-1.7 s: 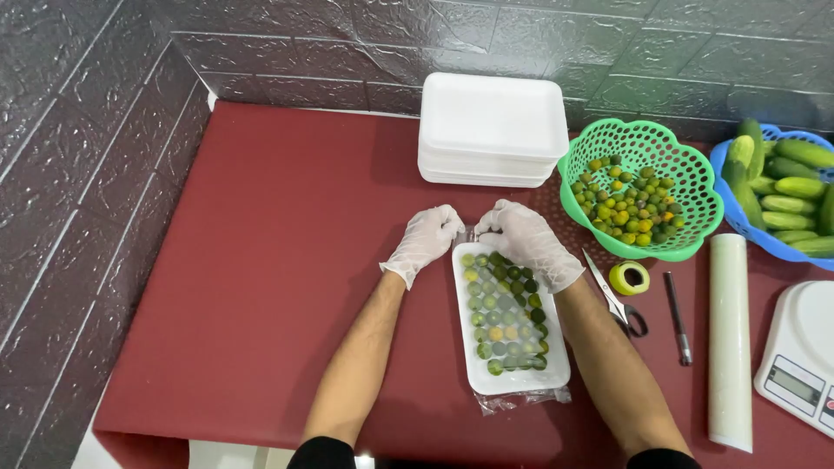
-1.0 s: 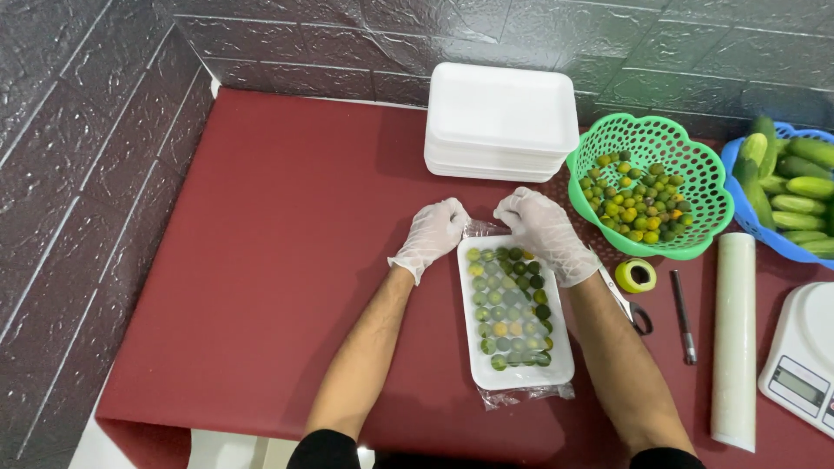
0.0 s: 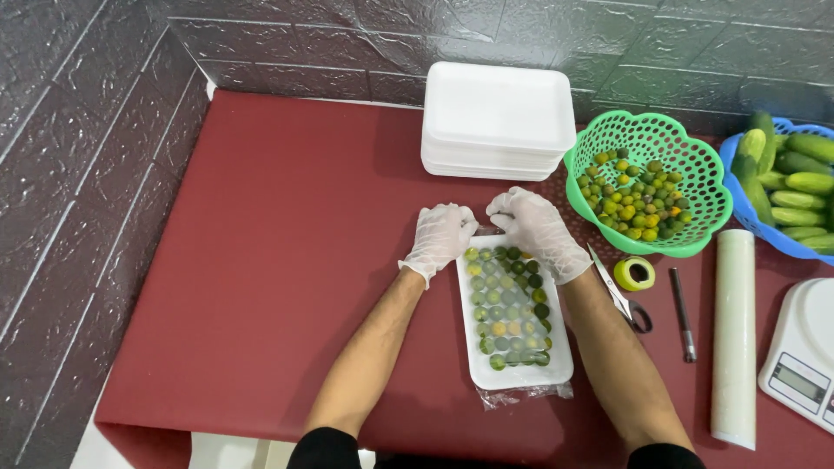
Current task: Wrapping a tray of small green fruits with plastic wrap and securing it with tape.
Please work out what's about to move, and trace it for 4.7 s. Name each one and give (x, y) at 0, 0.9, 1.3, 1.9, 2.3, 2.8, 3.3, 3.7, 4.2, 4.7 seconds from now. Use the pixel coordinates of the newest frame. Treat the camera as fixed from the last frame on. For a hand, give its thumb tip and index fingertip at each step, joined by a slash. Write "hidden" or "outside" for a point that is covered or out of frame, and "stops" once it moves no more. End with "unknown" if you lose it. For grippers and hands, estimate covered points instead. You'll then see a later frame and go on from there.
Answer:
left hand: (473, 224)/(472, 230) (475, 221)/(473, 230) (478, 223)/(478, 230) (488, 214)/(480, 235) (487, 214)/(478, 239) (487, 210)/(481, 250) (487, 209)/(484, 250) (484, 208)/(483, 254) (485, 216)/(479, 239) (493, 234)/(494, 234)
right hand: (492, 220)/(490, 215) (493, 234)/(497, 233) (493, 234)/(498, 232) (493, 234)/(493, 231) (492, 237)/(495, 236) (487, 237)/(487, 244) (489, 242)/(473, 221) (492, 242)/(477, 225) (502, 239)/(499, 233) (504, 232)/(506, 229)

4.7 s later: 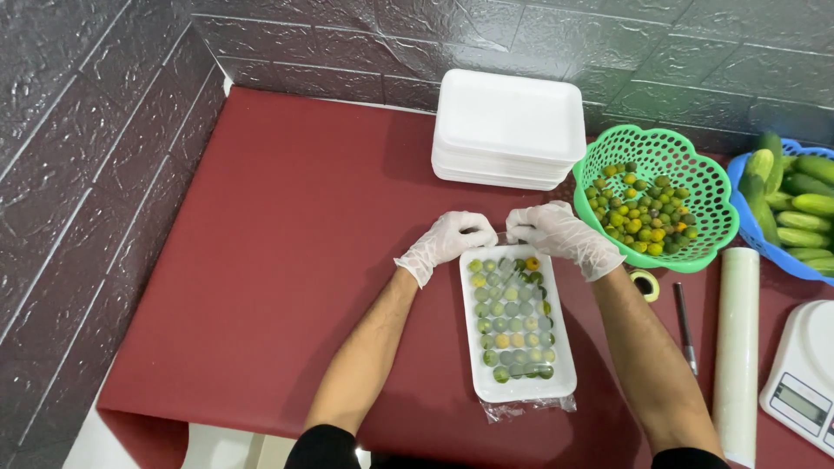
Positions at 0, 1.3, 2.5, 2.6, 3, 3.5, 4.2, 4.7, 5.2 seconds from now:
left hand: (498, 240)/(499, 240) (484, 235)/(480, 233) (480, 227)/(485, 225) (480, 228)/(485, 225) (478, 225)/(483, 221) (477, 222)/(480, 221) (472, 220)/(476, 224) (465, 230)/(473, 222) (485, 232)/(490, 234)
right hand: (509, 238)/(510, 236) (537, 237)/(534, 234) (534, 226)/(532, 224) (534, 225)/(532, 223) (534, 227)/(532, 225) (532, 222)/(530, 221) (537, 225)/(532, 221) (538, 231)/(535, 227) (538, 241)/(528, 241)

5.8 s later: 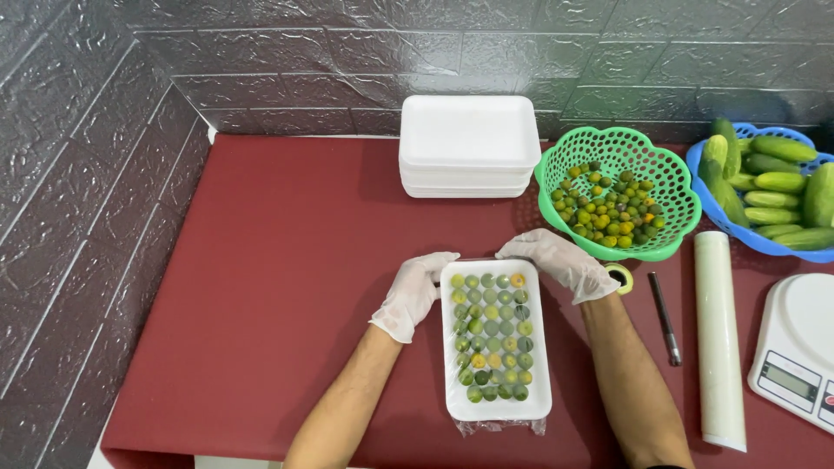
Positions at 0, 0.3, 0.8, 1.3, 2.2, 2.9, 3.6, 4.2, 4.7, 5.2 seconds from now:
white foam tray of small green fruits: (495, 337) (488, 336) (478, 334) (474, 337) (473, 336) (471, 335) (477, 322) (479, 303) stops
clear plastic wrap sheet: (495, 341) (488, 340) (478, 338) (475, 341) (473, 340) (471, 339) (477, 326) (479, 307) (482, 307) (484, 311)
left hand: (452, 261)/(458, 253) (452, 260)/(457, 255) (446, 261)/(449, 256) (453, 261)/(452, 259) (448, 260)/(446, 255) (445, 264)/(442, 260) (438, 252)/(440, 244) (433, 237)/(440, 237) (481, 241)/(486, 225) (506, 260)/(511, 250)
right hand: (500, 253)/(495, 257) (499, 277)/(494, 264) (488, 278)/(488, 276) (488, 277)/(487, 279) (487, 271)/(497, 274) (499, 267)/(500, 272) (498, 253)/(495, 253) (487, 236)/(490, 231) (525, 235)/(522, 231) (550, 239)/(540, 233)

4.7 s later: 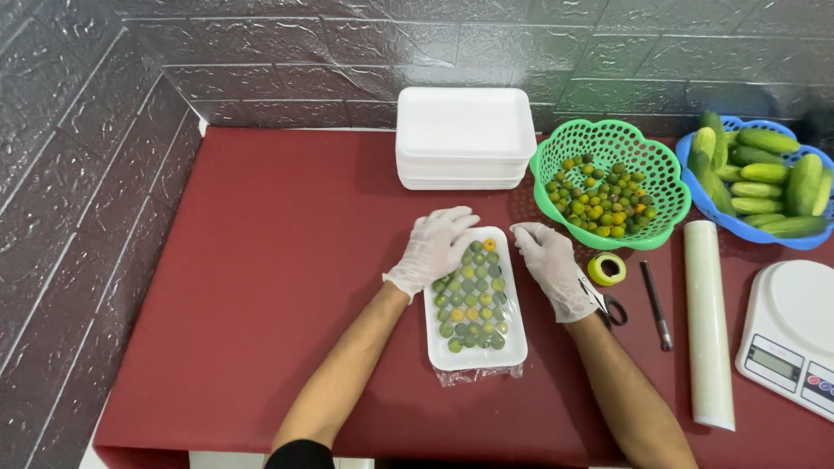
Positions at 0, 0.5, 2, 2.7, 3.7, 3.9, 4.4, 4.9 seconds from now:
white foam tray of small green fruits: (474, 298) (475, 303) (470, 281) (470, 288) (487, 304) stops
clear plastic wrap sheet: (474, 302) (477, 307) (476, 280) (473, 285) (488, 301) stops
left hand: (473, 237)/(478, 221) (498, 256)/(503, 246) (429, 269)/(409, 256) (409, 307)/(414, 313) (441, 265)/(432, 272) (452, 233)/(439, 239) (451, 228)/(450, 234) (481, 222)/(484, 227)
right hand: (517, 231)/(514, 227) (541, 234)/(532, 228) (556, 229)/(546, 226) (539, 244)/(534, 234) (521, 260)/(526, 236) (523, 233)/(525, 222) (501, 226)/(497, 222) (501, 215)/(498, 214)

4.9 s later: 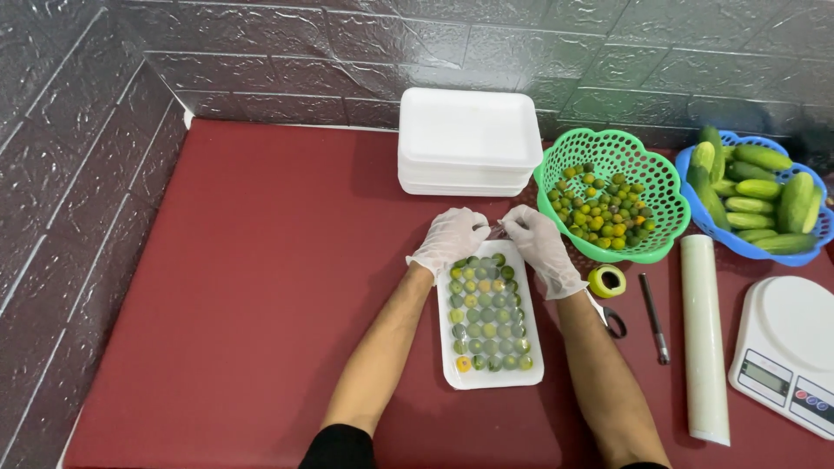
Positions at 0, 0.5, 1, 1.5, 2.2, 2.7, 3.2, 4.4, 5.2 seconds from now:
left hand: (486, 228)/(487, 233) (491, 226)/(493, 229) (488, 227)/(491, 228) (487, 228)/(488, 230) (483, 225)/(487, 229) (484, 224)/(489, 226) (485, 224)/(489, 226) (491, 226)/(483, 249) (489, 209)/(485, 251)
right hand: (505, 221)/(502, 220) (508, 223)/(507, 217) (494, 248)/(495, 240) (496, 241)/(495, 245) (501, 234)/(502, 237) (501, 234)/(504, 235) (493, 245)/(498, 234) (489, 248)/(490, 242) (489, 240)/(488, 241)

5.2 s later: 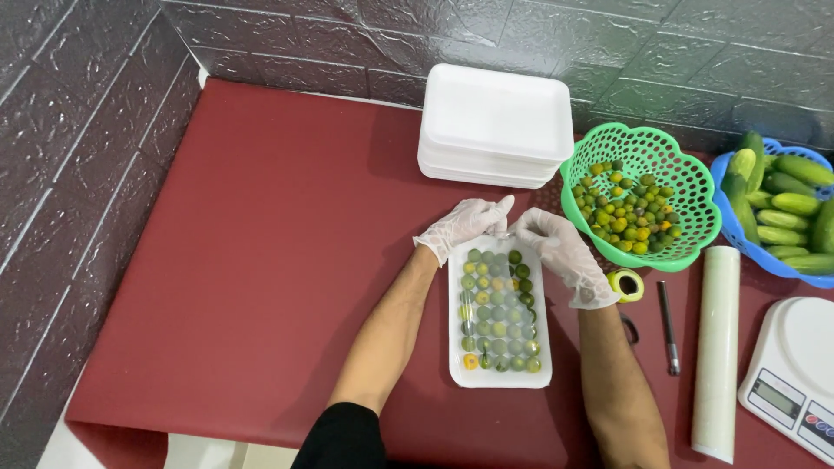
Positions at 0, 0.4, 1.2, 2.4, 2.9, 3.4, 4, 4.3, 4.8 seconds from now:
left hand: (519, 200)/(508, 243) (521, 205)/(505, 239) (524, 207)/(505, 242) (516, 220)/(507, 232) (506, 232)/(511, 228) (518, 232)/(519, 226) (515, 241)/(511, 234) (508, 246)/(497, 232) (503, 221)/(503, 221)
right hand: (513, 232)/(512, 233) (508, 235)/(509, 239) (513, 237)/(510, 240) (518, 237)/(512, 231) (521, 234)/(511, 231) (517, 228)/(519, 225) (517, 223)/(521, 218) (519, 223)/(519, 218) (512, 223)/(511, 217)

